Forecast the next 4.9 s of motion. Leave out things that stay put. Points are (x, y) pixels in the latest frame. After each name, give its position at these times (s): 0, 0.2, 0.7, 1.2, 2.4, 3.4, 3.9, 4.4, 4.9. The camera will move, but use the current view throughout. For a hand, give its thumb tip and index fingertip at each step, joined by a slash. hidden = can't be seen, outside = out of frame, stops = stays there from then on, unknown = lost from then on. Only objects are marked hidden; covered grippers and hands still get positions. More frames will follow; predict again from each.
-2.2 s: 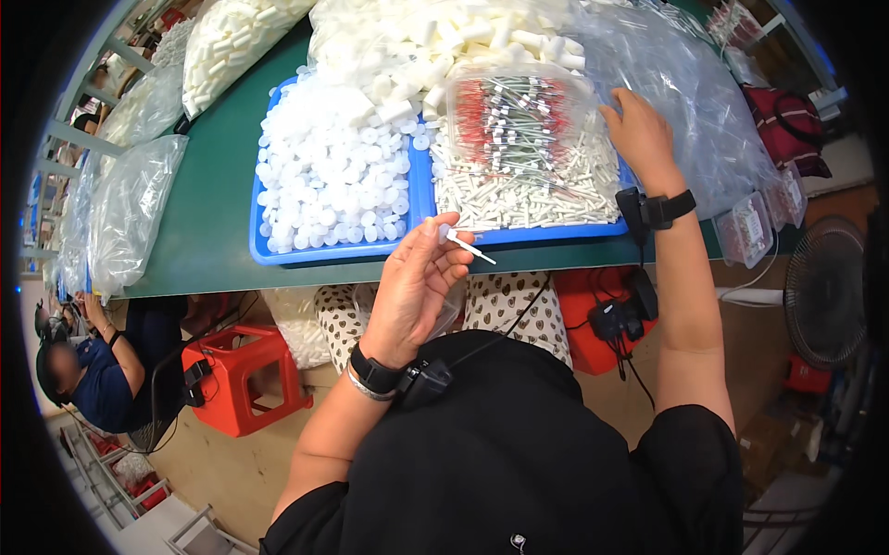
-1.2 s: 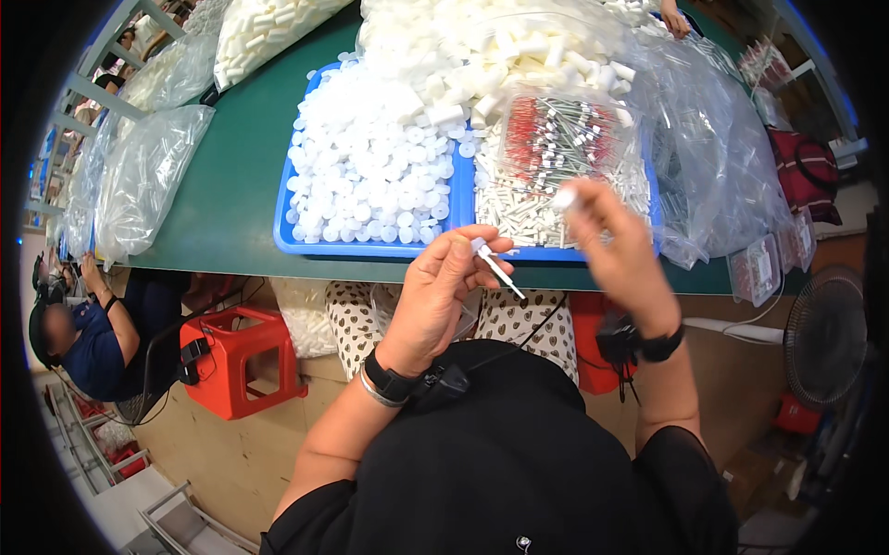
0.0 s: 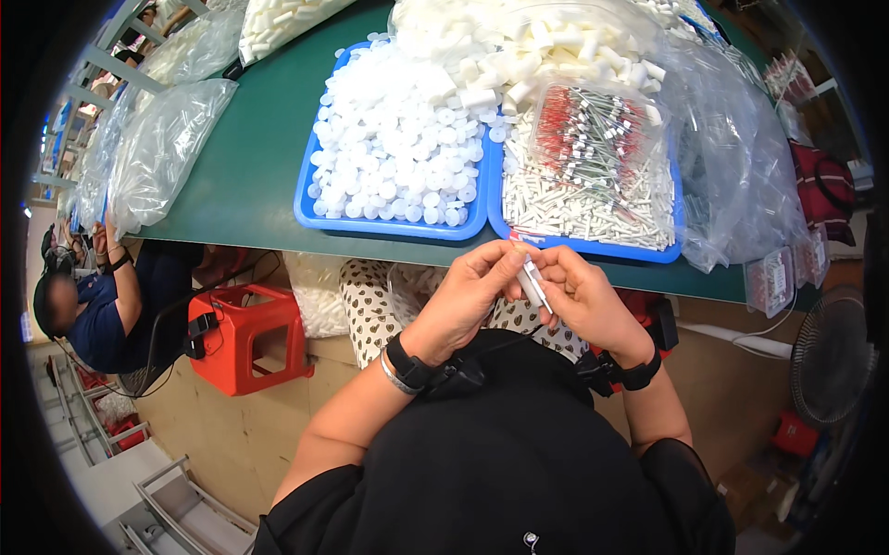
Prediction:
white-capped pin assembly: (531, 279) (537, 282) (532, 273) (509, 247) (522, 269) (507, 264) (477, 276) (471, 279) (471, 285)
white foam cylinder: (533, 282) (536, 282) (537, 277) (516, 248) (531, 272) (513, 268) (478, 278) (473, 281) (475, 288)
clear plastic tube: hidden hidden hidden (678, 166) (535, 273) (516, 271) (503, 278) (491, 285) (480, 291)
left hand: (515, 248)/(536, 254) (520, 253)/(537, 253) (526, 258)/(534, 264) (501, 228)/(518, 241) (513, 254)/(544, 226) (475, 238)/(521, 221) (456, 253)/(505, 247) (458, 261)/(496, 252) (458, 259)/(497, 251)
right hand: (540, 279)/(530, 270) (547, 273)/(545, 267) (687, 162)/(693, 162) (673, 192)/(675, 170) (520, 282)/(524, 253) (501, 272)/(507, 256) (474, 281)/(476, 284) (472, 282)/(466, 276) (467, 295)/(471, 283)

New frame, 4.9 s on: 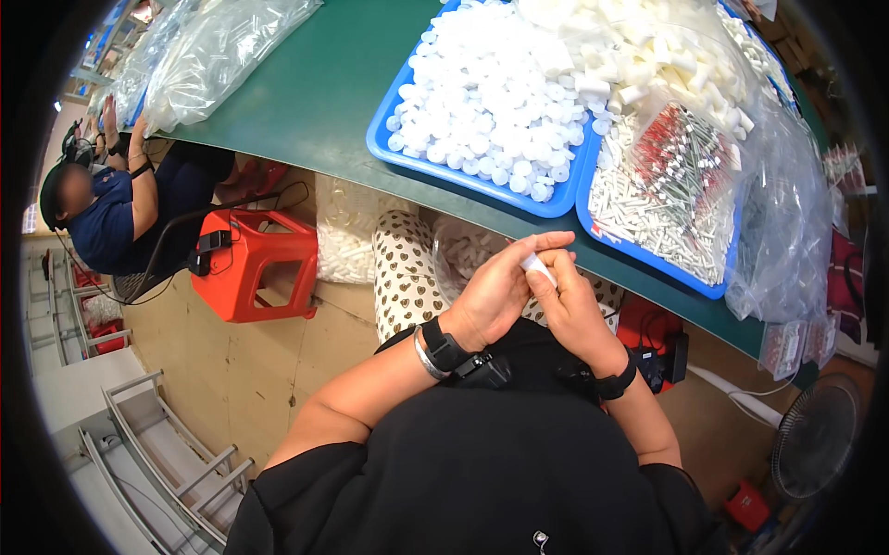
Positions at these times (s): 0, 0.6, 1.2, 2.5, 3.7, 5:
white-capped pin assembly: (535, 266) (499, 269) hidden hidden hidden hidden
white foam cylinder: (539, 271) (501, 272) hidden hidden hidden hidden
clear plastic tube: (543, 275) (504, 273) hidden hidden hidden hidden
round translucent white cap: hidden hidden hidden (579, 210) (595, 234) (569, 199)
red-tipped metal pin: hidden hidden hidden (606, 238) (602, 237) (587, 213)
left hand: (531, 236)/(569, 240) (458, 193)/(480, 196) (543, 174)/(557, 155) (564, 198)/(584, 208) (580, 227)/(595, 232) (561, 195)/(573, 186)
right hand: (529, 276)/(534, 265) (507, 288)/(518, 266) (660, 218)/(654, 206) (618, 256)/(621, 257) (603, 251)/(604, 251) (621, 236)/(627, 229)

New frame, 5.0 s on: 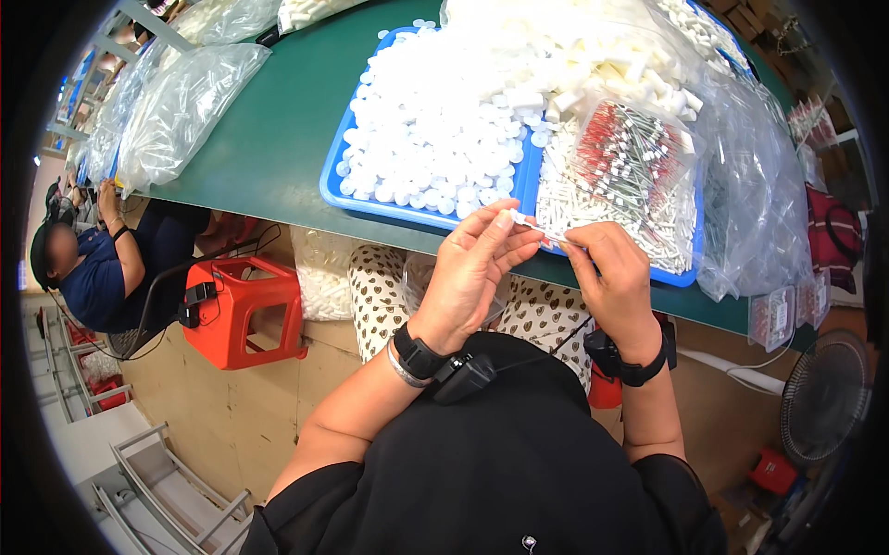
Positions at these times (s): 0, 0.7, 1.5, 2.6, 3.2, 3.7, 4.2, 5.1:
round translucent white cap: (514, 216) (501, 216) (521, 235) (542, 264) (549, 277) (536, 282) (516, 253) (526, 287)
red-tipped metal pin: (533, 228) (524, 231) (537, 261) (555, 291) (562, 298) (557, 305) (554, 269) hidden
thin white plastic sleeve: (553, 237) (527, 234) (540, 266) (555, 291) (565, 303) hidden hidden hidden
white foam cylinder: (528, 100) (524, 94) (550, 241) (550, 287) (564, 289) (557, 300) (548, 264) (540, 287)
clear plastic tube: hidden hidden hidden hidden hidden (701, 169) (576, 276) (544, 289)
left hand: (503, 215)/(518, 203) (485, 208)/(508, 203) (508, 225)/(532, 227) (533, 257)/(550, 260) (552, 281)/(562, 268) (557, 284)/(565, 282) (536, 242)/(549, 254) (557, 296)/(569, 252)
right hand: (571, 245)/(575, 237) (534, 113)/(531, 104) (554, 251)/(541, 241) (556, 279)/(547, 271) (572, 289)/(571, 279) (700, 176)/(710, 168) (582, 291)/(584, 263) (555, 296)/(547, 275)

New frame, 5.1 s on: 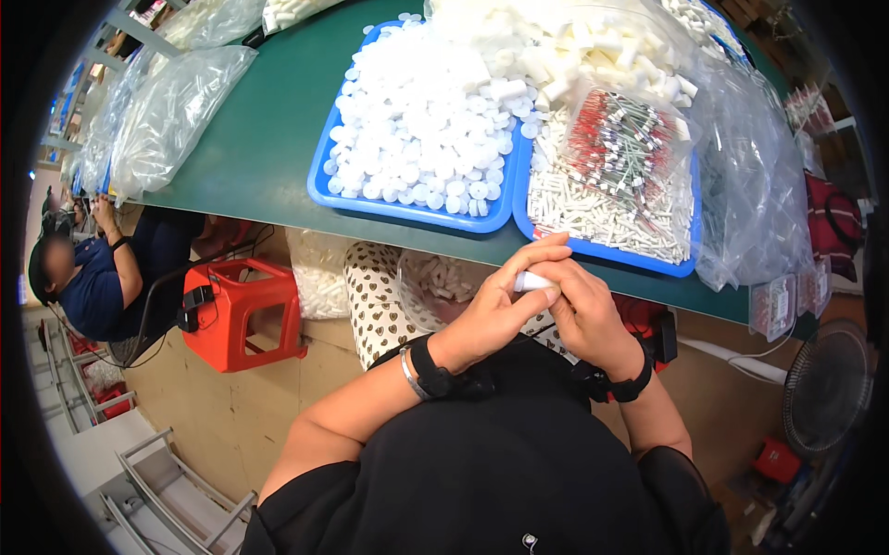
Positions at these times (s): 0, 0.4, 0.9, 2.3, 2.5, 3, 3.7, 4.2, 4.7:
round translucent white cap: (520, 282) (518, 266) (510, 256) (492, 270) (472, 276) hidden hidden hidden hidden
white foam cylinder: (533, 282) (534, 269) (520, 260) (496, 276) (479, 280) hidden hidden hidden hidden
clear plastic tube: (539, 283) (539, 270) (524, 262) (499, 278) (483, 284) hidden hidden hidden hidden
clear plastic box of pins: (624, 139) (624, 139) (624, 139) (624, 139) (624, 139) (624, 139) (624, 139) (624, 137) (624, 121)
left hand: (552, 290)/(563, 245) (519, 246)/(554, 228) (507, 232)/(541, 222) (479, 245)/(520, 257) (460, 247)/(503, 264) (392, 223)/(412, 222) (541, 165)/(544, 155) (635, 217)/(650, 175) (627, 223)/(641, 186)
right hand: (550, 290)/(541, 269) (532, 278)/(540, 255) (515, 270)/(523, 249) (491, 280)/(484, 270) (478, 294)/(478, 282) (479, 315)/(473, 288) (627, 171)/(630, 140) (677, 126)/(677, 100) (696, 112)/(688, 90)

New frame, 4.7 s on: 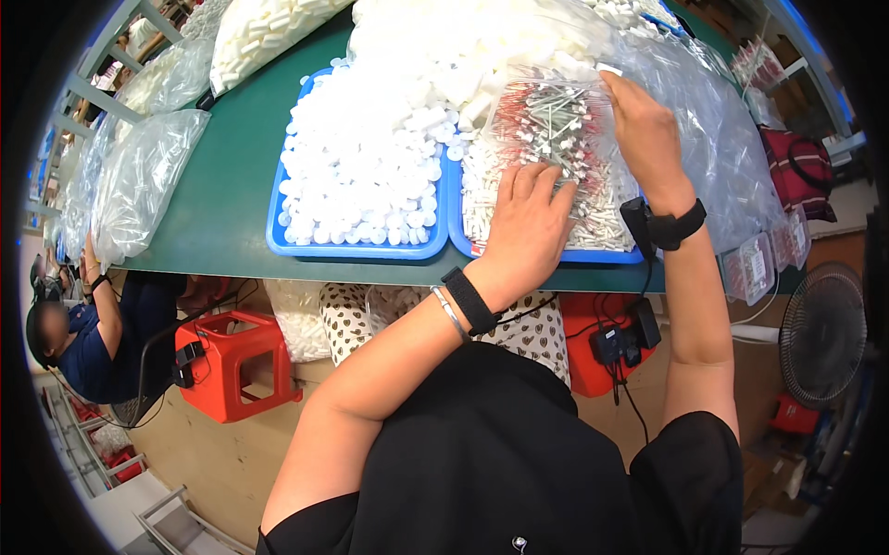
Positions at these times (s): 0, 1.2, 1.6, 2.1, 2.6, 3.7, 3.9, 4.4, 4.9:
clear plastic box of pins: (551, 122) (562, 111) (570, 107) (566, 121) (759, 132) (541, 182) (508, 198) (536, 216) (535, 215)
large clear bag of tubes: (706, 146) (706, 146) (706, 146) (706, 146) (706, 146) (706, 146) (673, 152) (689, 144) (677, 163)
bunch of red-tipped pins: (558, 169) (580, 188) (572, 185) stops
left hand: (567, 222)/(574, 183) (571, 168)/(578, 143) (556, 187)/(556, 155) (562, 175)/(555, 133) (503, 209)/(507, 183) (473, 195)/(500, 169) (428, 221)/(463, 187) (476, 232)/(503, 203) (476, 227)/(498, 203)
right hand: (618, 96)/(607, 76) (615, 90)/(612, 86) (616, 105)/(609, 106) (611, 127)/(603, 129) (777, 165)/(771, 167) (705, 71)/(711, 66) (690, 79)/(696, 84) (746, 66)/(732, 63) (733, 94)/(728, 95)

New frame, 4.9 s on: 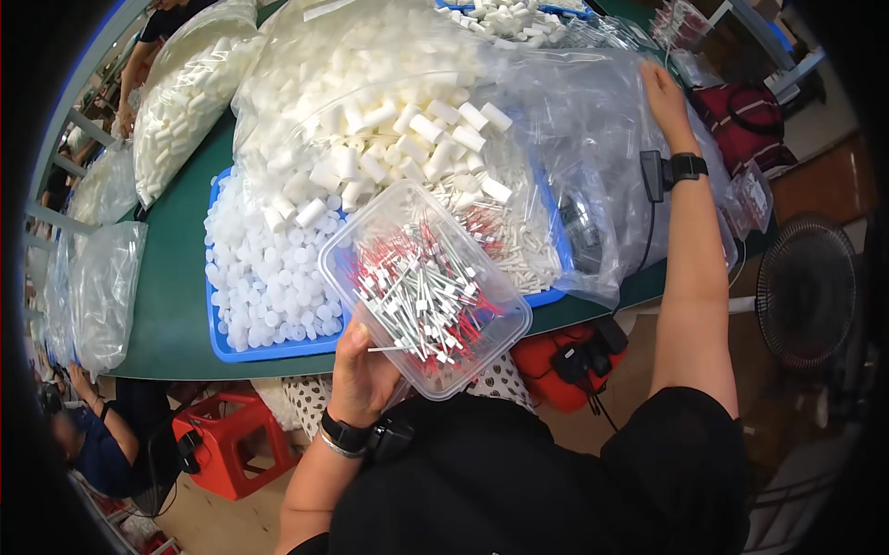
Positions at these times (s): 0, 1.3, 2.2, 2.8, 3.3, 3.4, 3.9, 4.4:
clear plastic box of pins: (424, 290) (479, 283) (666, 164) (667, 178) stops
bunch of red-tipped pins: (481, 226) (481, 226) (481, 226) (419, 237) (461, 236) (470, 235) (460, 231) (462, 231)
left hand: (358, 327)/(393, 280) (415, 327)/(427, 259) (341, 304)/(345, 285) (302, 311)/(286, 291) (450, 299)/(427, 233) (466, 286)/(447, 222) (459, 272)/(433, 216) (456, 267)/(430, 215)
right hand: (648, 69)/(645, 70) (554, 274)/(537, 247) (690, 167)/(692, 151) (443, 273)/(420, 241) (493, 272)/(460, 200) (494, 264)/(459, 204) (488, 224)/(459, 200) (494, 223)/(483, 213)

